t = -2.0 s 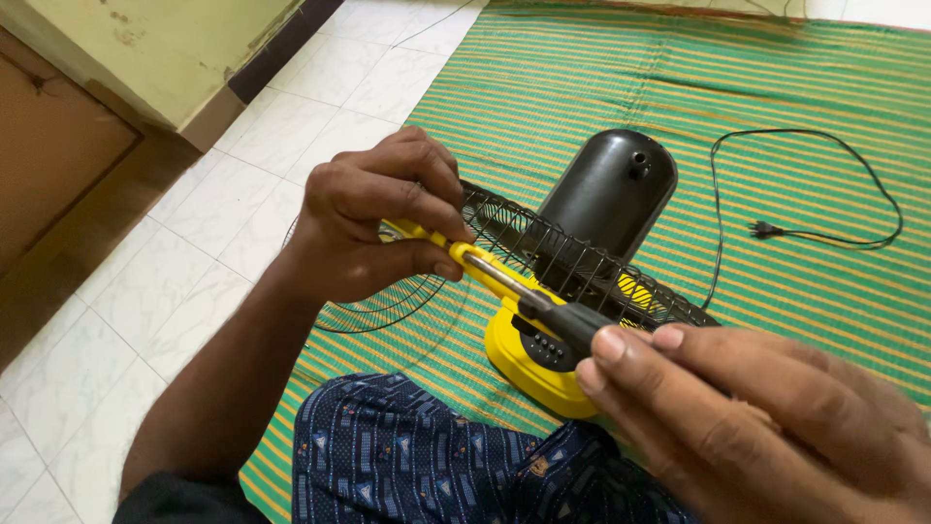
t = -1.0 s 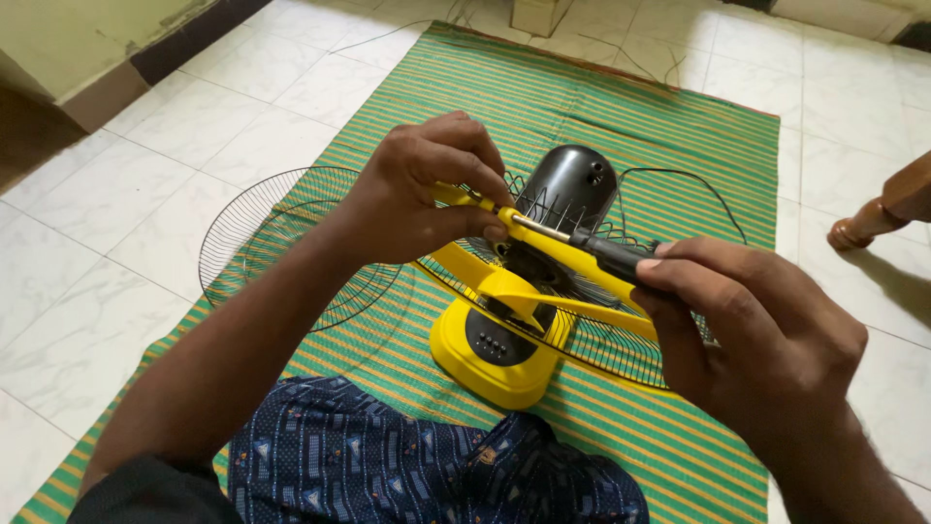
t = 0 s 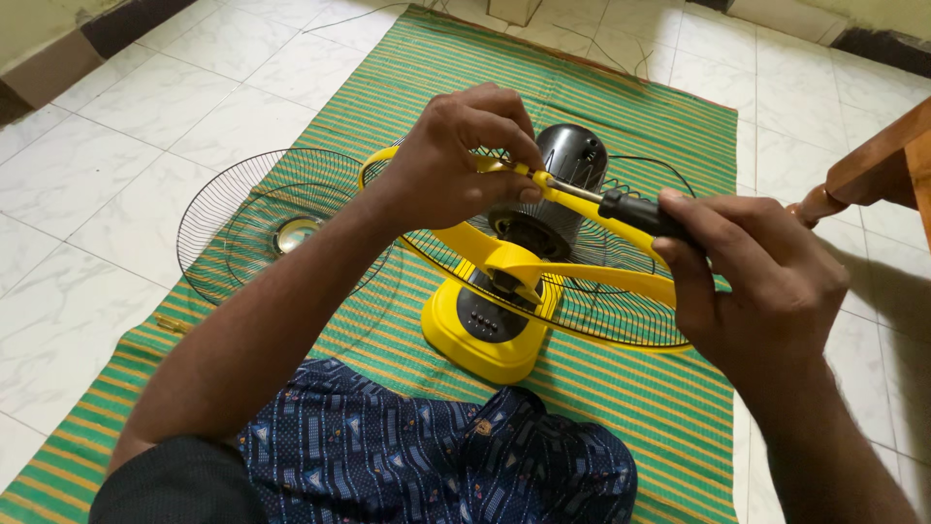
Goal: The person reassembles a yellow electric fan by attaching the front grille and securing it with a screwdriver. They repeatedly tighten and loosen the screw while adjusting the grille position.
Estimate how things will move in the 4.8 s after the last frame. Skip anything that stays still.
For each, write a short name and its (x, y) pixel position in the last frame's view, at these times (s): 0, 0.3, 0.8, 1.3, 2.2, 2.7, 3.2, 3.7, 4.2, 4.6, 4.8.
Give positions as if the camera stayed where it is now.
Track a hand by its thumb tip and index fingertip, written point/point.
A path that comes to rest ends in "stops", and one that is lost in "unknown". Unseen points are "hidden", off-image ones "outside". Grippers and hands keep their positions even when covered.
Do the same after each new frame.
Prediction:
black-handled screwdriver: (626, 208) (626, 216) (628, 212) (629, 207) (627, 209) (752, 318) (636, 381) (625, 373) stops
black wire front fan grille: (294, 236) (294, 236) (294, 236) (294, 236) (294, 236) (294, 236) (294, 236) (294, 236) (301, 233) (299, 226) (287, 208)
left hand: (541, 201)/(538, 169) (537, 201)/(537, 169) (538, 197)/(535, 166) (541, 196)/(535, 167) (542, 198)/(538, 167) (533, 201)/(534, 170) (366, 195)/(356, 187) (336, 256)/(330, 243) (357, 294)/(357, 279) (344, 286)/(345, 285) (321, 250)/(325, 251)
right hand: (662, 233)/(673, 205) (645, 246)/(665, 217) (658, 238)/(672, 208) (664, 235)/(666, 209) (648, 220)/(650, 192) (756, 326)/(755, 313) (648, 364)/(658, 353) (539, 366)/(537, 357) (451, 316)/(449, 300) (462, 323)/(459, 303) (468, 323)/(465, 300)

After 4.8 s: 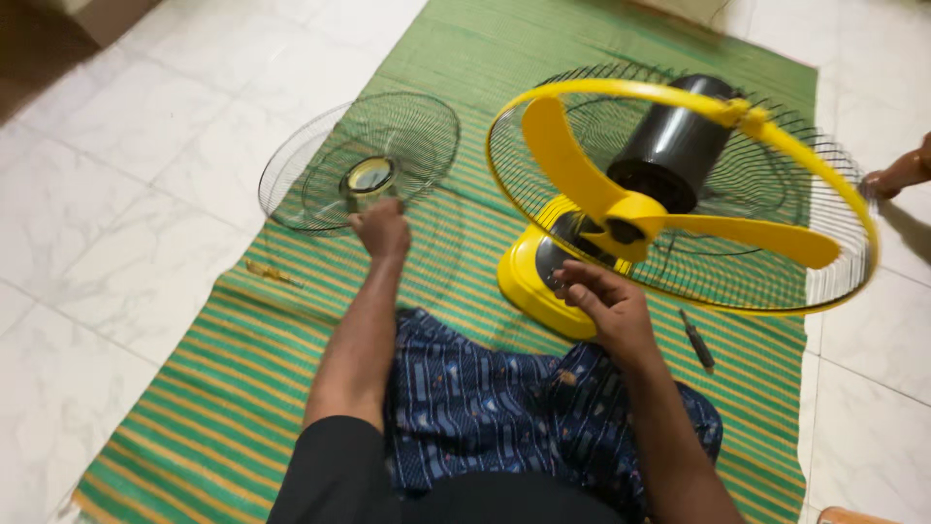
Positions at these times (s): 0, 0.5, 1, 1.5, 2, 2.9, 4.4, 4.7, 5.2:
black wire front fan grille: (364, 166) (383, 203) (462, 354) (666, 276) (658, 237) (671, 227) (670, 215) (661, 204) (650, 198)
right hand: (572, 287)/(566, 265) (554, 294)/(579, 236) (609, 369)/(653, 300) (701, 368)/(802, 344) (704, 348)/(802, 341) (705, 324)/(829, 317) (739, 328)/(815, 313) (739, 328)/(817, 312) (746, 331)/(817, 317)

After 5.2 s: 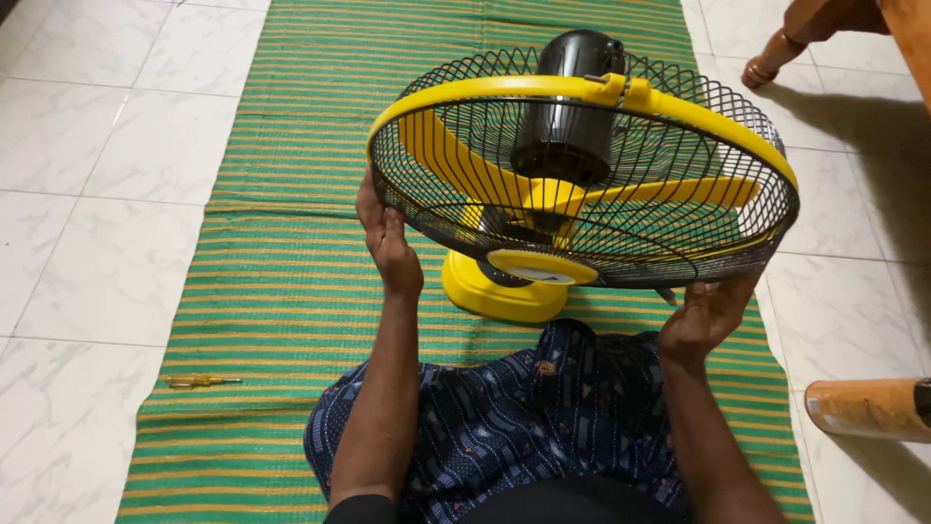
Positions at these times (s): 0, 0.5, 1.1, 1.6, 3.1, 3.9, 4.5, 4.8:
black wire front fan grille: (570, 196) (579, 194) (567, 196) (556, 201) (561, 227) (577, 205) stops
left hand: (390, 207)/(371, 169) (391, 207)/(375, 167) (394, 205)/(372, 165) (399, 209)/(373, 174) (395, 232)/(420, 212) (424, 244)/(444, 229) (438, 247)/(460, 234) (448, 248)/(464, 243)
right hand: (700, 279)/(757, 244) (695, 278)/(751, 239) (702, 274)/(762, 238) (704, 274)/(737, 243) (721, 299)/(700, 272) (683, 299)/(677, 263) (661, 284)/(668, 260) (670, 271)/(651, 254)

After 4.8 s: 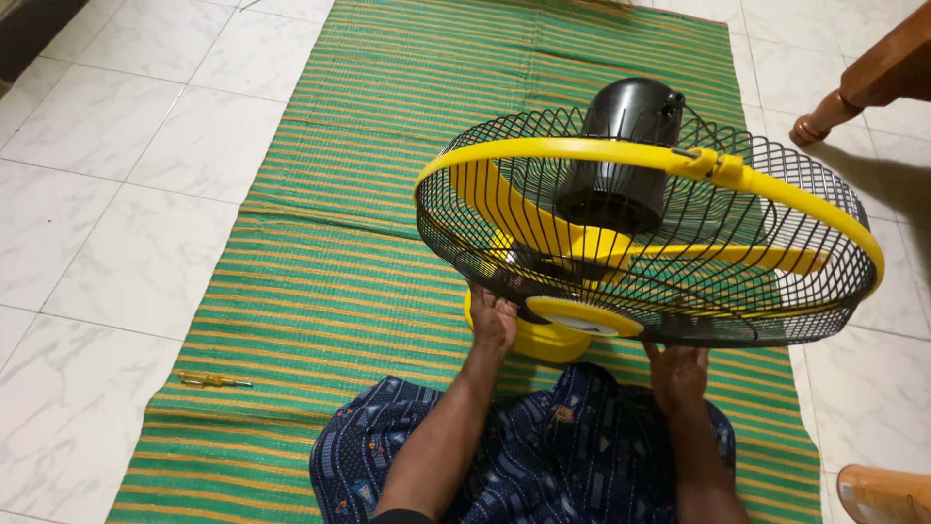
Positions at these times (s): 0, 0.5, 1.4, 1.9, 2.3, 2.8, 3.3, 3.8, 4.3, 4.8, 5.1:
black-handled screwdriver: (694, 351) (694, 351) (694, 351) (694, 351) (694, 351) (694, 351) (700, 341) (788, 320) (850, 212) (826, 201) (823, 220)
black wire front fan grille: (626, 259) (628, 268) (629, 283) (620, 301) (584, 347) (509, 484) (524, 398) stops
left hand: (471, 278)/(489, 273) (478, 284)/(503, 265) (483, 279)/(515, 258) (488, 276)/(514, 259) (488, 280)/(510, 266) (426, 349)/(454, 333) (396, 319)/(431, 324) (463, 325)/(443, 290) (760, 196)/(810, 125) (724, 176)/(760, 140) (729, 182)/(758, 146)
right hand: (705, 333)/(685, 312) (705, 329)/(672, 300) (706, 341)/(668, 298) (685, 317)/(656, 283) (686, 326)/(662, 298) (699, 372)/(676, 355) (725, 341)/(731, 330) (789, 314)/(789, 307) outside outside outside

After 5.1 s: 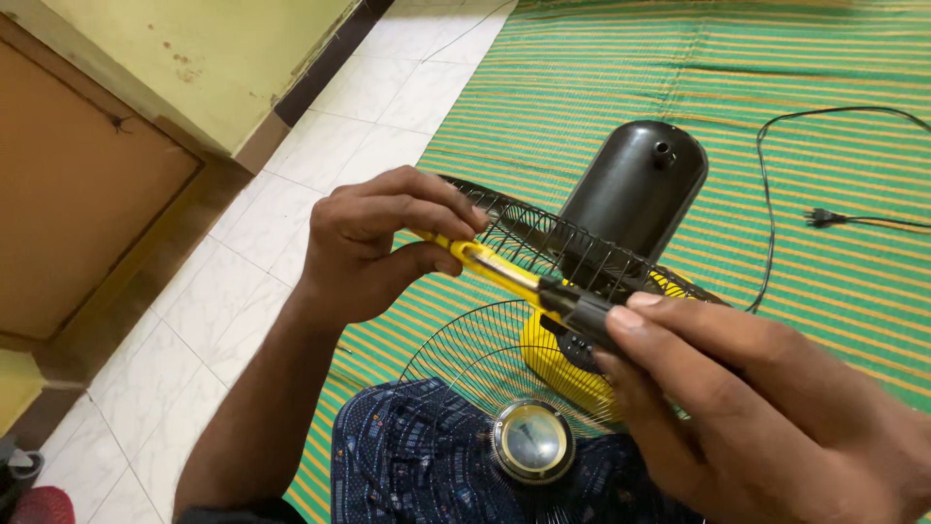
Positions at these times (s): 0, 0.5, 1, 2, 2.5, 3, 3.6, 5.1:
black-handled screwdriver: (570, 306) (568, 308) (553, 321) (520, 306) (511, 311) (851, 416) (759, 457) (740, 475)
black wire front fan grille: (532, 434) (532, 434) (532, 434) (532, 434) (532, 434) (532, 434) (532, 434) (528, 379)
left hand: (465, 261)/(467, 232) (468, 265)/(468, 234) (469, 259)/(468, 232) (457, 268)/(446, 245) (454, 266)/(444, 242) (452, 265)/(436, 240) (362, 280)/(358, 272) (388, 324)/(401, 314)
right hand: (618, 344)/(623, 309) (600, 335)/(618, 297) (566, 347)/(582, 301) (535, 330)/(536, 288) (531, 342)/(511, 333) (834, 418)/(850, 404) (749, 441)/(755, 406) (732, 457)/(717, 447)

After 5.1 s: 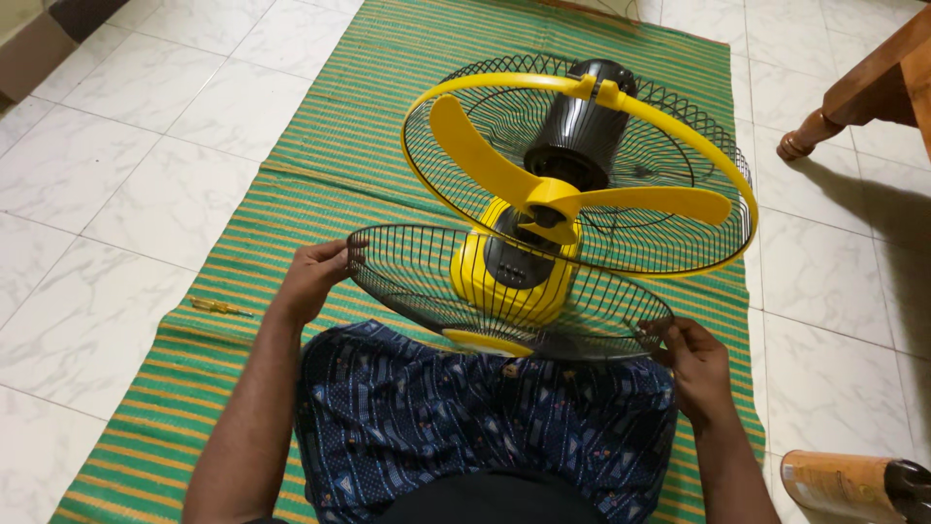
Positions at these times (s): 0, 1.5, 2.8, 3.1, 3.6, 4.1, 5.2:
black wire front fan grille: (502, 298) (501, 278) (549, 274) (550, 255) (555, 246) (567, 238) (566, 239)
left hand: (351, 252)/(363, 244) (351, 258)/(363, 256) (362, 254)/(377, 227) (372, 235)/(380, 214) (393, 219)/(392, 194) (408, 218)/(405, 196) (410, 224)/(409, 201)
right hand: (669, 327)/(655, 326) (641, 318)/(638, 306) (714, 363)/(715, 326) (695, 346)/(707, 318) (682, 326)/(702, 305) (691, 325)/(719, 301) (686, 314)/(720, 286)

